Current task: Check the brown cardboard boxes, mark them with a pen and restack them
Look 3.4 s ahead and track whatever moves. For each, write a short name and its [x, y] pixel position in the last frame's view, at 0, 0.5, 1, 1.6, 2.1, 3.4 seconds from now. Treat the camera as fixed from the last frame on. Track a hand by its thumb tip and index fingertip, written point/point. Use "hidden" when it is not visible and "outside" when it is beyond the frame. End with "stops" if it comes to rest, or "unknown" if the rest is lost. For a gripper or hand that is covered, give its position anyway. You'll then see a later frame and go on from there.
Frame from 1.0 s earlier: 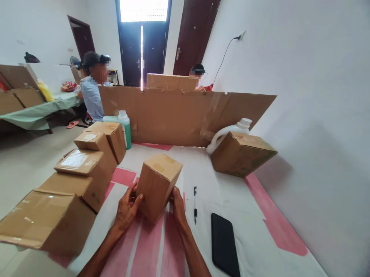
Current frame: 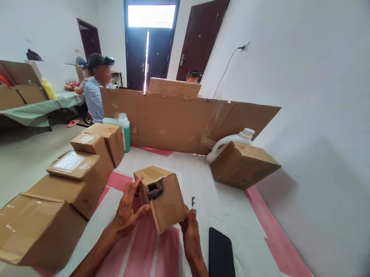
taped cardboard box with a torn corner hole: [162, 197] [171, 196] [172, 219] [165, 217] [164, 222] [166, 223]
black and clear pen: [193, 203] [193, 203] [193, 203] [193, 203] [195, 214] [222, 188]
left hand: [148, 202]/[141, 177] [167, 194]/[160, 170] [163, 205]/[159, 179] [159, 200]/[152, 180] [158, 208]/[153, 184] [161, 214]/[154, 184]
right hand: [191, 208]/[174, 203] [196, 209]/[180, 199] [182, 206]/[182, 195] [201, 205]/[186, 200] [197, 213]/[200, 222] [209, 192]/[209, 198]

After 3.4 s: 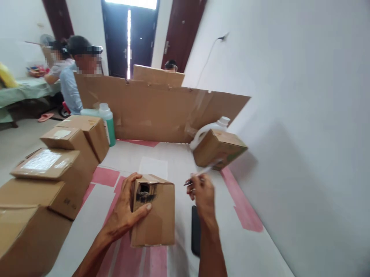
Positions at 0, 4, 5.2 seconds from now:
taped cardboard box with a torn corner hole: [153, 211] [155, 187] [213, 187]
black and clear pen: [202, 172] [175, 197] [175, 197]
left hand: [148, 203]/[140, 176] [141, 179]/[143, 178] [192, 216]/[180, 183]
right hand: [192, 177]/[191, 182] [147, 217]/[158, 196] unknown

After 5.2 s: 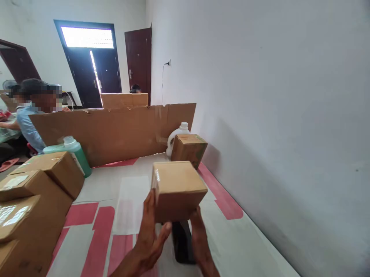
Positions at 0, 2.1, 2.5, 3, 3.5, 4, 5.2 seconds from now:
taped cardboard box with a torn corner hole: [177, 190] [197, 167] stops
taped cardboard box with a scribbled corner: hidden outside [84, 268] [116, 209] [114, 201] [109, 199] [116, 240]
left hand: [165, 226]/[151, 196] outside outside [117, 261]/[110, 228] [93, 223]/[91, 203] [77, 207]/[79, 188] [107, 197]/[106, 195]

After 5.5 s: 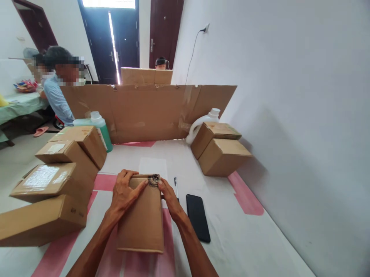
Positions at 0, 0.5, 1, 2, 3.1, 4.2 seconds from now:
taped cardboard box with a scribbled corner: [142, 214] [144, 218] [142, 223] [142, 226] [141, 223] [142, 220]
black and clear pen: [176, 188] [175, 189] [179, 183] [173, 196] stops
black smartphone: [198, 218] [198, 218] [198, 218] [197, 216] [183, 217] [173, 210]
left hand: [146, 180]/[140, 176] [144, 184]/[139, 180] [141, 186]/[138, 182] [140, 188]/[137, 183] stops
right hand: [158, 181]/[152, 177] [174, 196]/[175, 197] [167, 180]/[167, 182] [180, 202]/[183, 203] [196, 204]/[167, 209] [184, 199]/[161, 201]

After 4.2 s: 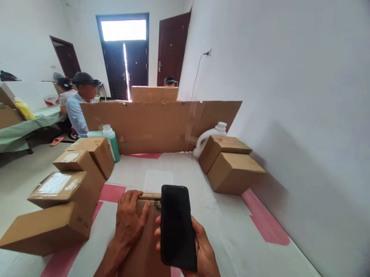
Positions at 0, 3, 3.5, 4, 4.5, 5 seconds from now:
taped cardboard box with a scribbled corner: [146, 235] [260, 201] [256, 199] [252, 198] stops
flat cardboard box with a black ring mark: [46, 229] [46, 229] [46, 229] [83, 223] [147, 207] [145, 192]
black smartphone: [177, 226] [192, 239] stops
left hand: [145, 203]/[143, 196] [243, 217]/[223, 192] [153, 258]/[140, 221] unknown
right hand: [189, 215]/[165, 216] [270, 219]/[258, 219] unknown

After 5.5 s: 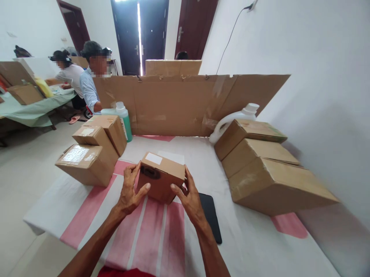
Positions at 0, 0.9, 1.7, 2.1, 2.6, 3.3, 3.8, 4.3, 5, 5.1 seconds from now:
flat cardboard box with a black ring mark: [161, 178] [161, 225] [168, 208] [166, 213] [165, 211] [168, 209] [171, 208] [173, 206] [166, 207] [167, 208]
black and clear pen: [188, 189] [186, 187] [183, 179] [186, 167] stops
black smartphone: [210, 218] [210, 218] [210, 218] [210, 218] [202, 212] [218, 211] [166, 191] [169, 190] [184, 191] [191, 191]
left hand: [147, 183]/[142, 161] [151, 210]/[150, 189] [160, 197]/[156, 181] [156, 198]/[153, 182] [155, 197]/[153, 182] [157, 195]/[156, 182] unknown
right hand: [174, 183]/[183, 166] [185, 196]/[189, 200] [179, 182]/[179, 187] [185, 170]/[190, 175] [198, 197]/[207, 201] [209, 211]/[204, 206] [178, 189]/[164, 190] [179, 191]/[164, 191] [192, 190]/[174, 191] [196, 190]/[178, 191]

